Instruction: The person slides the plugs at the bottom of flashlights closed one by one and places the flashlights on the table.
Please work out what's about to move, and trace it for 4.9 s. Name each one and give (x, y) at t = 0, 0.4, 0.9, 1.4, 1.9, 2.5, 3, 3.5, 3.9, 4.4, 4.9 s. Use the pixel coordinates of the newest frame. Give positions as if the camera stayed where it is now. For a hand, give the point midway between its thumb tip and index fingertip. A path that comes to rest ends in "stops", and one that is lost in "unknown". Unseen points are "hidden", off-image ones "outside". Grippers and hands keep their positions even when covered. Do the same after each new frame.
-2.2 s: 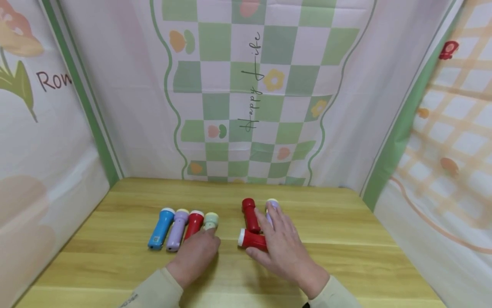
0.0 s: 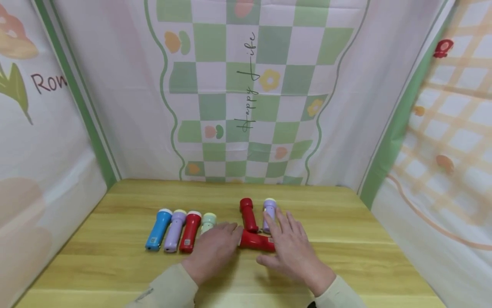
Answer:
red flashlight with white rim: (256, 241) (257, 242) (258, 243) (258, 243) (256, 247) (255, 249) stops
left hand: (249, 234) (261, 236) (263, 240) (265, 240) (262, 244) (261, 248) (261, 248) stops

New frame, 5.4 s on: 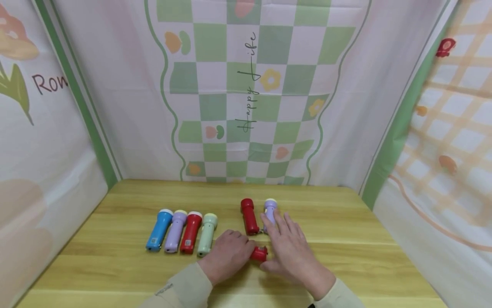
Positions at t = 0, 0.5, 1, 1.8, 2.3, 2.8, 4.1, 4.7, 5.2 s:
red flashlight with white rim: (251, 252) (248, 245) (246, 241) (246, 243) stops
left hand: (260, 251) (256, 242) (258, 241) (261, 243) (261, 241) (262, 245) (263, 241) stops
right hand: (272, 239) (271, 236) (269, 233) (265, 228) (260, 228) (257, 229) (256, 235) stops

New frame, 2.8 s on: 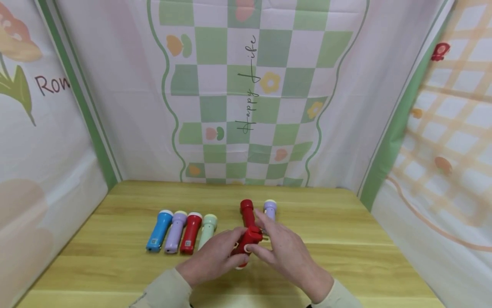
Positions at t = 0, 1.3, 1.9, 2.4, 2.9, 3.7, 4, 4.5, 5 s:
right hand: (257, 229) (256, 235) (257, 237) stops

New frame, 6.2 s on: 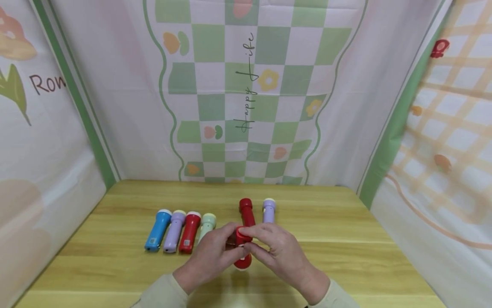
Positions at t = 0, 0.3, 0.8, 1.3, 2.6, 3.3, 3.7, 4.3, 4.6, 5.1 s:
red flashlight with white rim: (243, 248) (243, 248) (243, 247) (243, 245) (232, 234) (232, 237) (231, 240) (228, 238) (226, 236) (224, 235)
left hand: (261, 239) (260, 239) (260, 240) (259, 238) (249, 230) (244, 234) (247, 237) (248, 245) (247, 247) (245, 250)
right hand: (252, 240) (252, 241) (251, 240) (251, 239) (261, 226) stops

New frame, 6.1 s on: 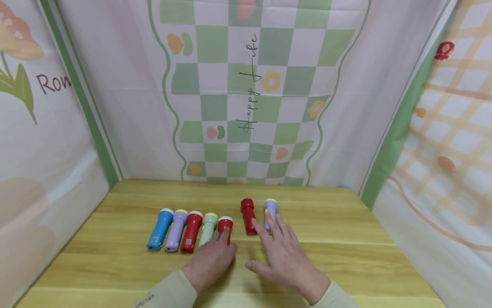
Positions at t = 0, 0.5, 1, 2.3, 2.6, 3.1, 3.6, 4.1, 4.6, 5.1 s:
left hand: (240, 253) (238, 251) (237, 249) (255, 224) (259, 221) (263, 222) (260, 226) (258, 230) (258, 232) (259, 239)

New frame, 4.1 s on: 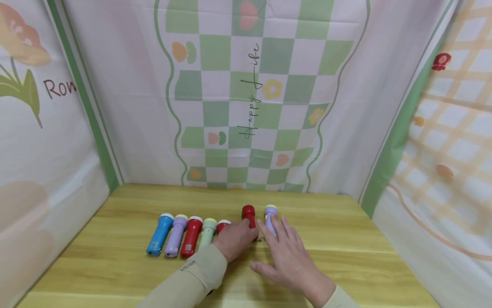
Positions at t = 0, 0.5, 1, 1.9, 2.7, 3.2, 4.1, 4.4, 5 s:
all dark red flashlight: (250, 222) (249, 224) (247, 229) (248, 231) (248, 238) stops
left hand: (258, 237) (258, 238) (259, 245) (262, 244) (263, 254) (266, 258) (272, 254) (271, 251) (271, 244)

